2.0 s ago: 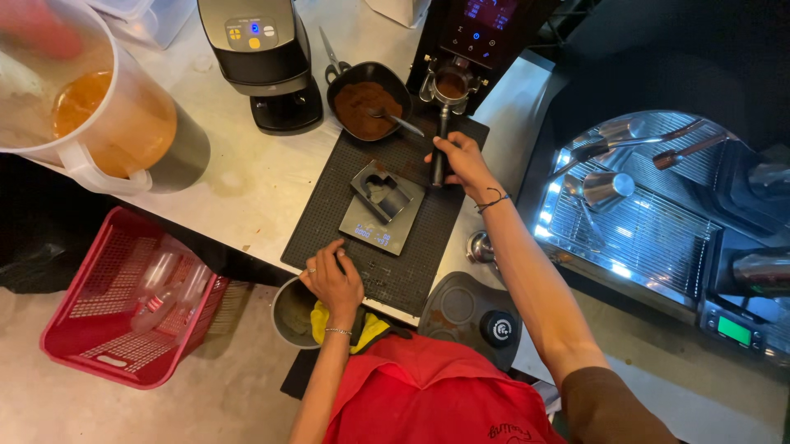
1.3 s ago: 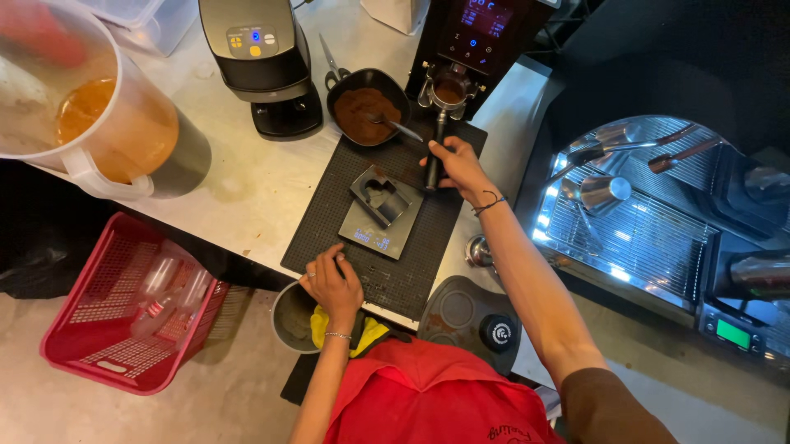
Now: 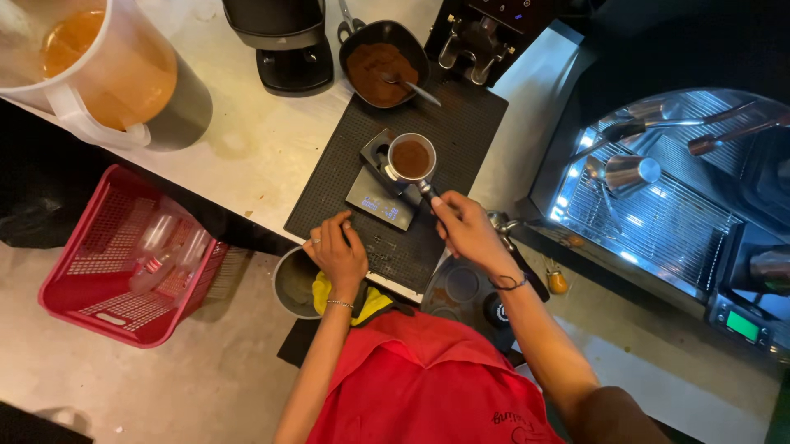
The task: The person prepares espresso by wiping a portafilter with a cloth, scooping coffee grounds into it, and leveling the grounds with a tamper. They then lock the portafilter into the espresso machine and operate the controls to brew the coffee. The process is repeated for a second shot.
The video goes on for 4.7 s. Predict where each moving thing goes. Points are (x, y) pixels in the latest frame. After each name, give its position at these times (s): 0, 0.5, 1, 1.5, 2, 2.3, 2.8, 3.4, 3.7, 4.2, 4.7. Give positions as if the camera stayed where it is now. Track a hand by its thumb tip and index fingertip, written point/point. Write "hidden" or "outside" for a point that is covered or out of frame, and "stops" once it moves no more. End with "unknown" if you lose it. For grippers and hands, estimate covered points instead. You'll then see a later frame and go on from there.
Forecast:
metal spoon: (415, 89) (415, 89) (415, 89) (415, 89) (412, 89) (420, 77) (419, 68) (425, 88) (413, 88) stops
right hand: (436, 200)/(433, 215) (415, 197)/(419, 212) (445, 183)/(439, 193) (455, 158)/(458, 154) (419, 104)/(430, 102) (430, 84)/(429, 79) (448, 61)/(444, 62) (449, 99)/(447, 95) (436, 159)/(444, 153) (409, 212)/(422, 207) (418, 204)/(433, 198)

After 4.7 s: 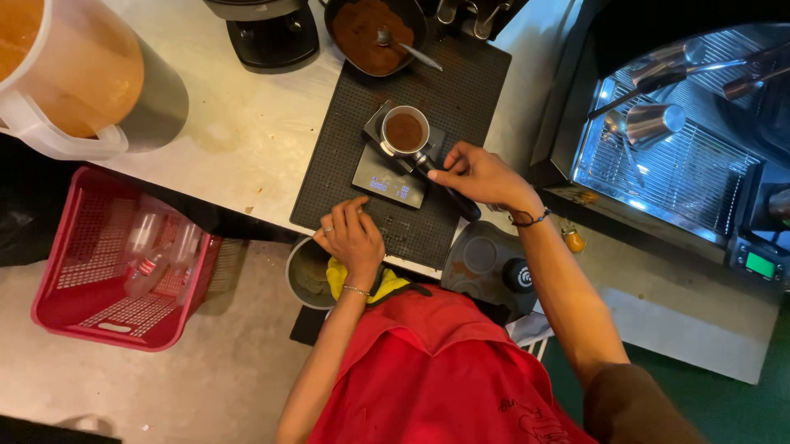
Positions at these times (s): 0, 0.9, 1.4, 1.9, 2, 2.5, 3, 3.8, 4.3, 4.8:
portafilter with black handle and coffee grounds: (420, 157) (419, 156) (421, 151) (484, 270) (480, 289) (470, 311) (461, 314) (453, 314) stops
needle distribution tool with orange handle: (573, 239) (573, 239) (573, 239) (573, 239) (573, 239) (573, 239) (573, 239) (574, 236) (550, 319) (497, 306)
left hand: (354, 207)/(367, 201) (354, 208)/(366, 201) (357, 208)/(368, 202) (364, 210)/(371, 205) (365, 211)/(372, 206) (371, 213)/(377, 205) (453, 364)/(452, 341) (455, 350)/(440, 353) (447, 350)/(436, 354) (444, 350)/(435, 355)
right hand: (432, 181)/(446, 171) (431, 172)/(445, 164) (421, 185)/(431, 196) (477, 283)/(476, 297) (482, 302)/(477, 312) (466, 325)/(465, 323) (460, 321)/(453, 333) (568, 238)/(576, 229) (538, 325)/(549, 302) (493, 318)/(490, 310)

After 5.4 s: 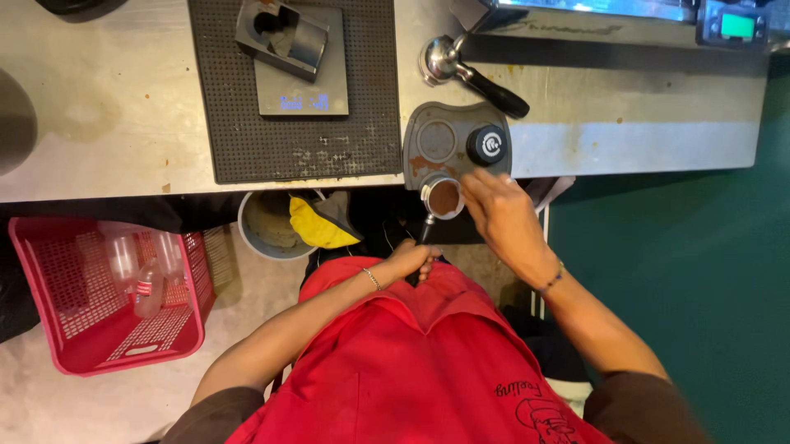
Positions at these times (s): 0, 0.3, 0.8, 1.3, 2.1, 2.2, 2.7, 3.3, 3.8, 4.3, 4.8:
needle distribution tool with orange handle: hidden hidden hidden hidden hidden (462, 219) (468, 198) (522, 196) (565, 182) (618, 137) (618, 137)
left hand: (440, 253)/(432, 262) (440, 252)/(431, 261) (442, 252)/(434, 259) (444, 253)/(435, 259) (444, 253)/(435, 260) (445, 253)/(435, 260) (444, 254)/(435, 260) (445, 254)/(435, 259) (448, 250)/(439, 257) (459, 252)/(449, 253) (448, 287)/(430, 255)
right hand: (462, 206)/(466, 209) (464, 210)/(461, 204) (463, 204)/(459, 194) (456, 213)/(451, 203) (462, 211)/(457, 198) (456, 222)/(448, 207) (460, 208)/(453, 189) (496, 211)/(499, 193) (528, 191)/(535, 174) (520, 178)/(523, 183) (431, 224)/(432, 246)

